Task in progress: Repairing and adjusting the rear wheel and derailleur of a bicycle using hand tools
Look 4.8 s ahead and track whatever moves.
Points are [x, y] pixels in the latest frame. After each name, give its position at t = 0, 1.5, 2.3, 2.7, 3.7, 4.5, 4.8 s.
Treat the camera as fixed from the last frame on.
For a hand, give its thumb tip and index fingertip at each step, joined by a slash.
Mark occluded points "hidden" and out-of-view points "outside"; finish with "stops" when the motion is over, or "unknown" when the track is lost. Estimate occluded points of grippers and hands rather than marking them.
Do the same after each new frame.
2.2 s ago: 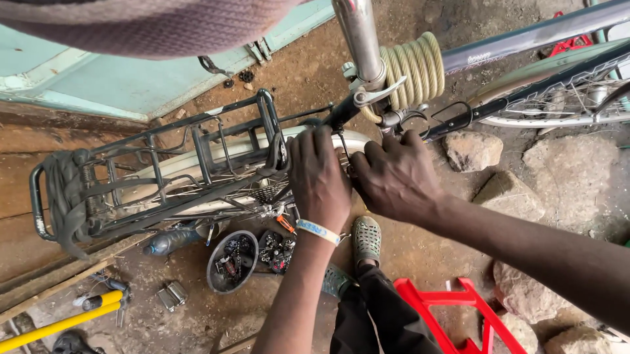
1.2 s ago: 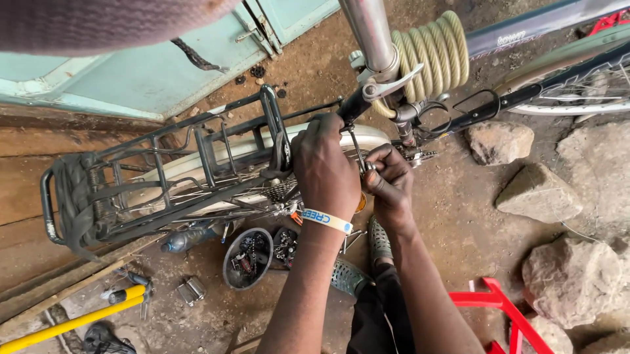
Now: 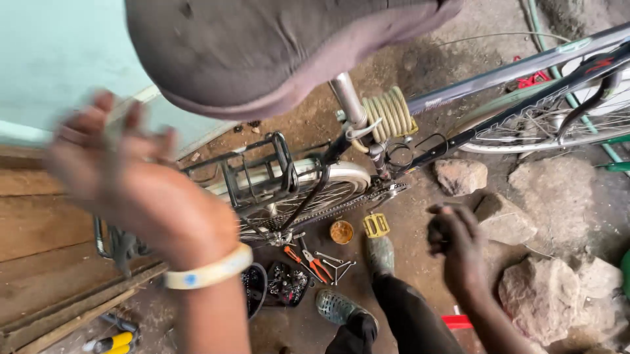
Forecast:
dark blue bicycle with rear rack: [377, 155] [378, 177] [368, 212] [373, 206] [368, 206] [353, 198] [353, 198]
folding hex key multi-tool: hidden hidden hidden hidden hidden [323, 166] [309, 167]
left hand: [123, 141]/[99, 125] [322, 127]/[313, 127] [314, 168]/[313, 169] [322, 207]/[320, 195] [324, 204]/[314, 211] [324, 185]/[326, 200] [322, 180]/[332, 177]
right hand: [443, 212]/[431, 213] [359, 145]/[368, 152] [339, 202]/[342, 194] [353, 197]/[321, 203] [334, 199]/[321, 192] [317, 169]/[311, 168] [300, 172]/[303, 168]

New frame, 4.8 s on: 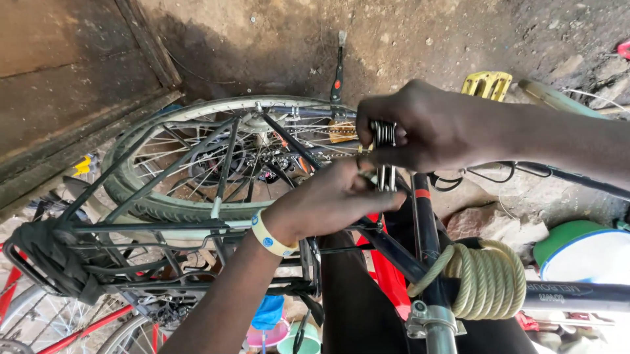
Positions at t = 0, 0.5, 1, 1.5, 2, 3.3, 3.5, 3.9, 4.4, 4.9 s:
folding hex key multi-tool: [385, 155] [386, 150] [392, 139] [386, 151] [392, 146] [387, 147] [384, 136] [387, 156] [387, 146] [383, 161]
left hand: [403, 201]/[412, 182] [407, 194]/[408, 181] [413, 172]/[403, 178] [424, 163]/[405, 173] [426, 158]/[424, 153] [423, 157]/[419, 157] [416, 144]/[398, 148] [419, 169]/[424, 165] [425, 157]/[415, 125] [418, 162]/[412, 167]
right hand: [368, 161]/[376, 154] [370, 161]/[400, 152] [360, 147]/[393, 144] [358, 129]/[375, 106] [378, 135]/[404, 145] [382, 137]/[400, 135] [360, 130]/[410, 146] [372, 148]/[371, 137] [386, 135]/[360, 137] [378, 133]/[401, 146]

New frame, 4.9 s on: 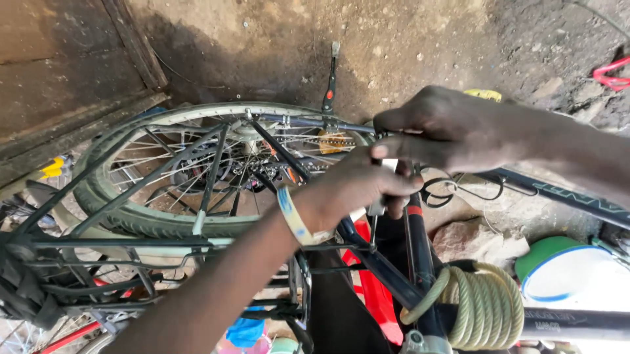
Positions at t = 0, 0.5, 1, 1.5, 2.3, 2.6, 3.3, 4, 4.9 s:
dark blue bicycle with rear rack: [416, 234] [416, 234] [416, 234] [416, 234] [427, 233] [425, 235] [427, 236] [426, 247] [418, 185]
folding hex key multi-tool: [384, 182] [381, 197] [382, 154] [394, 161] [390, 206] [374, 209] [390, 201] [394, 203] [401, 205]
left hand: [419, 184]/[413, 189] [431, 192]/[407, 187] [427, 190]/[389, 191] [433, 179]/[407, 170] [390, 232]/[357, 230] [404, 243]/[378, 248] [370, 241]/[375, 255] [371, 242]/[373, 259] [351, 256]/[359, 247]
right hand: [381, 154]/[403, 167] [383, 163]/[384, 169] [371, 169]/[379, 162] [379, 162]/[377, 174] [323, 173]/[348, 182] [300, 196]/[325, 204] [368, 157]/[361, 201] [394, 221]/[368, 196] [386, 234]/[407, 208]

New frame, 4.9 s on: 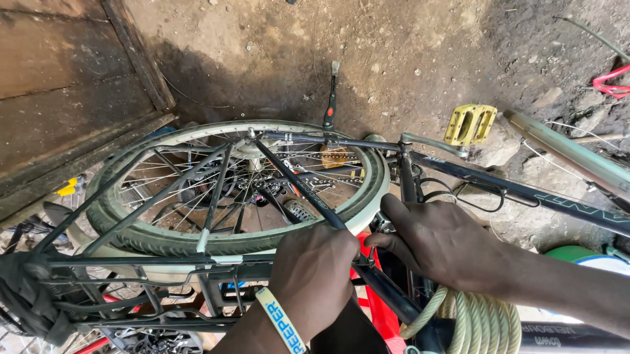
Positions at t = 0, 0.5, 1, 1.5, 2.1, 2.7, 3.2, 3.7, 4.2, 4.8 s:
dark blue bicycle with rear rack: [409, 197] [411, 196] [411, 199] [411, 242] [407, 183] [432, 136] [312, 146] stops
folding hex key multi-tool: [383, 219] [387, 220] [389, 220] [399, 210] outside [456, 341] outside [283, 330] [286, 290] [284, 268]
left hand: [339, 270]/[346, 261] [333, 266]/[348, 258] [336, 265]/[342, 266] [342, 271]/[349, 266] [345, 239]/[359, 237] [412, 174]/[398, 156] outside [271, 323]/[266, 308] [282, 274]/[286, 271] [279, 262]/[282, 259]
right hand: [371, 247]/[391, 222] [386, 231]/[406, 248] [388, 231]/[397, 249] [394, 218]/[412, 235] [620, 266]/outside outside outside [271, 303]/[272, 302] [281, 268]/[281, 271] [278, 258]/[282, 254]

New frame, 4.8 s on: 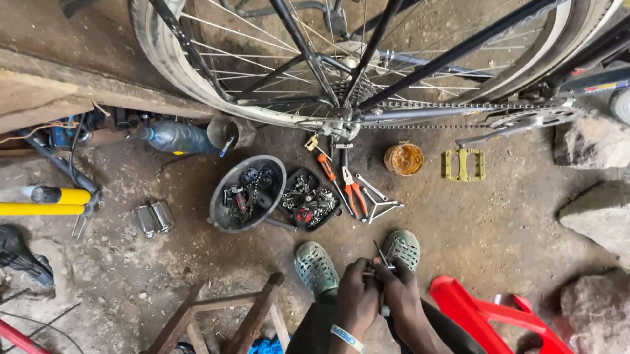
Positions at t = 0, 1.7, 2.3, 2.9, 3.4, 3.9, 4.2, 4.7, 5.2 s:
folding hex key multi-tool: [385, 280] hidden [413, 194] hidden hidden [414, 196] [391, 217] [383, 225] [383, 227]
small metal bolt: hidden hidden hidden hidden hidden hidden [348, 193] [356, 207] [357, 204]
left hand: [372, 272]/[376, 270] [271, 185]/[273, 181] [305, 183]/[308, 181] [306, 183]/[309, 180] [303, 184]/[307, 181] [300, 184]/[306, 180] [345, 195]/[345, 193] [355, 210]/[354, 209] [355, 208]/[356, 206]

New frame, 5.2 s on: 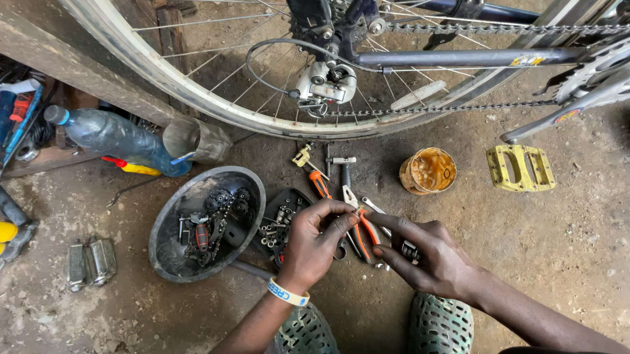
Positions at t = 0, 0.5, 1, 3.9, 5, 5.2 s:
dark blue bicycle with rear rack: [433, 59] [433, 59] [433, 59] hidden hidden outside
folding hex key multi-tool: [409, 250] [409, 253] [400, 245] hidden outside outside
right hand: [378, 255]/[368, 215] [373, 259]/[366, 206] [366, 250]/[361, 204] unknown

